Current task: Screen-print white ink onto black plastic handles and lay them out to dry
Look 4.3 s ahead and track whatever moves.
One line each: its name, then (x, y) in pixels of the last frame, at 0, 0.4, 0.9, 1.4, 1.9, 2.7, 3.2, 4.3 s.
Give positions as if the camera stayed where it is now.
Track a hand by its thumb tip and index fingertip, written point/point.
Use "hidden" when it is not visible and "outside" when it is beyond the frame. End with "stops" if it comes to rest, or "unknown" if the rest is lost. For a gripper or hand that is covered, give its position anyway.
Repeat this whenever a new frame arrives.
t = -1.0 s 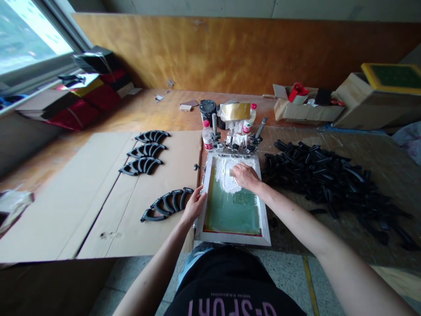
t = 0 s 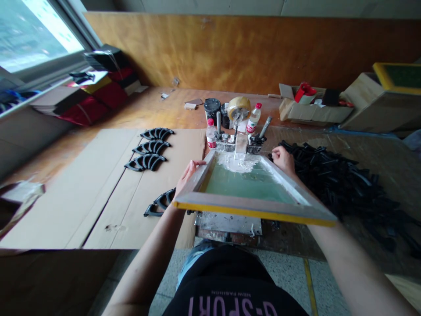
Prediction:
hinged screen-printing frame with green mesh: (245, 184) (256, 155) (256, 155) (256, 155) (245, 179) (234, 196) (234, 195) (267, 153)
small ink squeegee: (241, 146) (241, 146) (241, 146) (241, 146) (241, 146) (239, 165) (237, 188) (242, 137)
black plastic handle: hidden (234, 180) (150, 222) stops
black plastic handle: hidden hidden (275, 182) (245, 182) hidden hidden hidden (239, 181)
left hand: (196, 163)/(204, 165) (221, 181)/(226, 186) (151, 221)/(164, 223) (175, 186)/(176, 194) (193, 159)/(205, 163) (208, 194)/(206, 187) (208, 194)/(206, 188) (193, 147)/(205, 146)
right hand: (272, 153)/(270, 153) (237, 187)/(236, 185) (283, 188)/(276, 185) (247, 185)/(243, 180) (245, 187)/(244, 181) (244, 168)/(241, 167) (245, 189)/(238, 191) (254, 175)/(252, 171)

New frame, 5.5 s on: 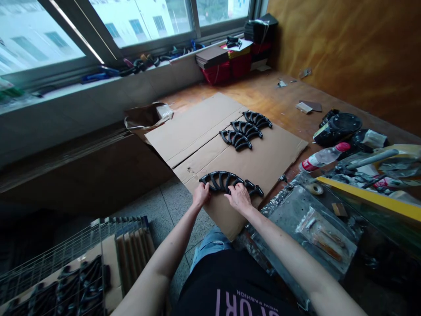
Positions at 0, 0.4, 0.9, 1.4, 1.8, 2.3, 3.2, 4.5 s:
hinged screen-printing frame with green mesh: (375, 198) (375, 198) (375, 198) (375, 198) (375, 198) (375, 198) (414, 297) (316, 256)
small ink squeegee: (398, 186) (398, 186) (398, 186) (398, 186) (398, 186) (398, 186) (398, 186) (343, 237)
nested row of black plastic handles: (221, 181) (222, 174) (222, 165) (225, 152) stops
left hand: (209, 182)/(210, 188) (225, 186)/(222, 178) (230, 176)/(224, 170) (234, 164)/(225, 153) (240, 185)/(231, 176) (268, 203)/(260, 191) (350, 203)/(340, 208) (298, 223)/(290, 206)
right hand: (225, 195)/(228, 190) (228, 194)/(226, 190) (262, 200)/(255, 195) (371, 295)/(358, 277) outside outside (381, 275)/(373, 260) (346, 243)/(341, 234)

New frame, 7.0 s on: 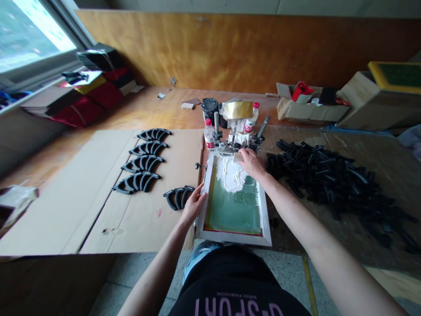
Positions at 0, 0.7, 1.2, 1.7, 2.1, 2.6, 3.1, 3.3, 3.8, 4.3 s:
hinged screen-printing frame with green mesh: (234, 197) (234, 196) (245, 181) (252, 157) (252, 157) (252, 157) (239, 196) (234, 197) stops
small ink squeegee: (237, 158) (235, 188) (243, 142) (243, 142) (243, 142) (243, 142) (243, 142) (241, 155) (236, 185) (236, 161)
black plastic handle: hidden hidden hidden (215, 194) (158, 209) (160, 207) stops
black plastic handle: hidden hidden hidden hidden (292, 185) (240, 181) hidden hidden hidden hidden
left hand: (206, 193)/(203, 185) (206, 193)/(205, 187) (191, 161)/(203, 162) (222, 192)/(228, 198) (161, 206)/(165, 217) (182, 162)/(187, 167) (198, 179)/(204, 178) (206, 191)/(202, 183) (206, 191)/(206, 186) (205, 188)/(203, 182)
right hand: (239, 162)/(238, 155) (238, 188)/(233, 188) (268, 152)/(269, 146) (227, 199)/(225, 196) (288, 190)/(288, 190) (245, 184)/(241, 181) (266, 165)/(264, 159) (246, 160)/(246, 148) (239, 185)/(237, 187) (234, 167)/(230, 157)

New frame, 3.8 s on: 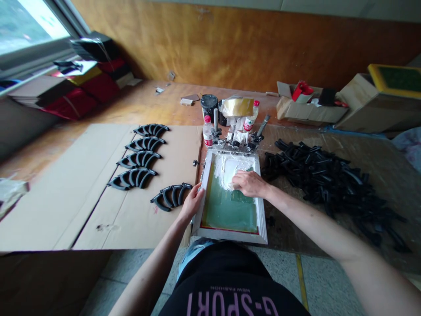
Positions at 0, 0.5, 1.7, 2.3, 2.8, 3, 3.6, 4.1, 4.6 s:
hinged screen-printing frame with green mesh: (230, 194) (233, 195) (253, 156) (253, 156) (243, 179) (234, 194) (230, 192) (232, 194) (264, 150)
small ink squeegee: (234, 183) (235, 159) (239, 139) (239, 139) (239, 139) (239, 139) (234, 185) (233, 160) (241, 135)
black plastic handle: hidden hidden (274, 176) (243, 178) hidden hidden hidden hidden (237, 179)
left hand: (204, 189)/(203, 184) (202, 186)/(201, 180) (154, 214)/(160, 222) (177, 170)/(181, 174) (188, 158)/(202, 161) (199, 185)/(202, 180) (203, 191)/(202, 186) (202, 190)/(201, 183) (188, 145)/(201, 147)
right hand: (236, 184)/(235, 186) (232, 166)/(228, 156) (278, 173)/(273, 169) (246, 182)/(244, 178) (250, 179)/(247, 174) (261, 162)/(261, 154) (238, 185)/(236, 186) (232, 166)/(230, 157) (248, 179)/(245, 173)

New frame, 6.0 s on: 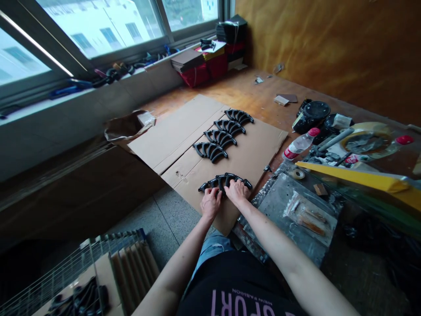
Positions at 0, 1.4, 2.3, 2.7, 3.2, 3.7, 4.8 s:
hinged screen-printing frame with green mesh: (365, 183) (365, 183) (365, 183) (365, 183) (365, 183) (365, 183) (297, 231)
small ink squeegee: (368, 179) (368, 179) (368, 179) (368, 179) (368, 179) (368, 179) (335, 211)
nested row of black plastic handles: (222, 182) (212, 175) (201, 168) stops
black plastic handle: hidden hidden hidden hidden (365, 266) (314, 220) hidden
left hand: (221, 193)/(219, 190) (219, 187)/(214, 179) (231, 199)/(224, 187) (240, 207)/(232, 196) (244, 205)/(239, 196) (280, 183)/(275, 176) (275, 207)/(270, 195)
right hand: (227, 187)/(232, 185) (224, 191)/(225, 184) (378, 223)/(381, 215) (363, 241)/(362, 232) (362, 277)/(362, 269) (326, 233)/(318, 224) (330, 215)/(321, 212)

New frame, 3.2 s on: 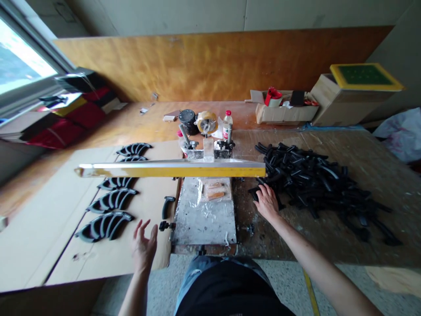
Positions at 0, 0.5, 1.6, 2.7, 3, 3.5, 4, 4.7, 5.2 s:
hinged screen-printing frame with green mesh: (178, 169) (178, 169) (199, 208) (190, 175) (197, 167) (197, 167) (197, 167) (186, 204) (200, 207)
small ink squeegee: (208, 148) (208, 148) (202, 178) (198, 151) (198, 151) (198, 151) (198, 151) (198, 151) (198, 179)
black plastic handle: (255, 192) (210, 190) hidden (212, 189) (199, 191) (153, 207) stops
left hand: (156, 224)/(151, 220) (155, 187)/(157, 184) (177, 205)/(178, 197) (141, 166)/(157, 164) (184, 196)/(193, 200) (156, 206)/(158, 212) (149, 210)/(154, 216) (148, 186)/(165, 186) (176, 205)/(178, 198)
right hand: (257, 200)/(255, 195) (217, 194)/(214, 191) (210, 181)/(207, 183) (228, 174)/(229, 170) (202, 201)/(203, 199) (248, 179)/(252, 181) (246, 183)/(249, 182) (209, 183)/(204, 171) (209, 180)/(208, 180)

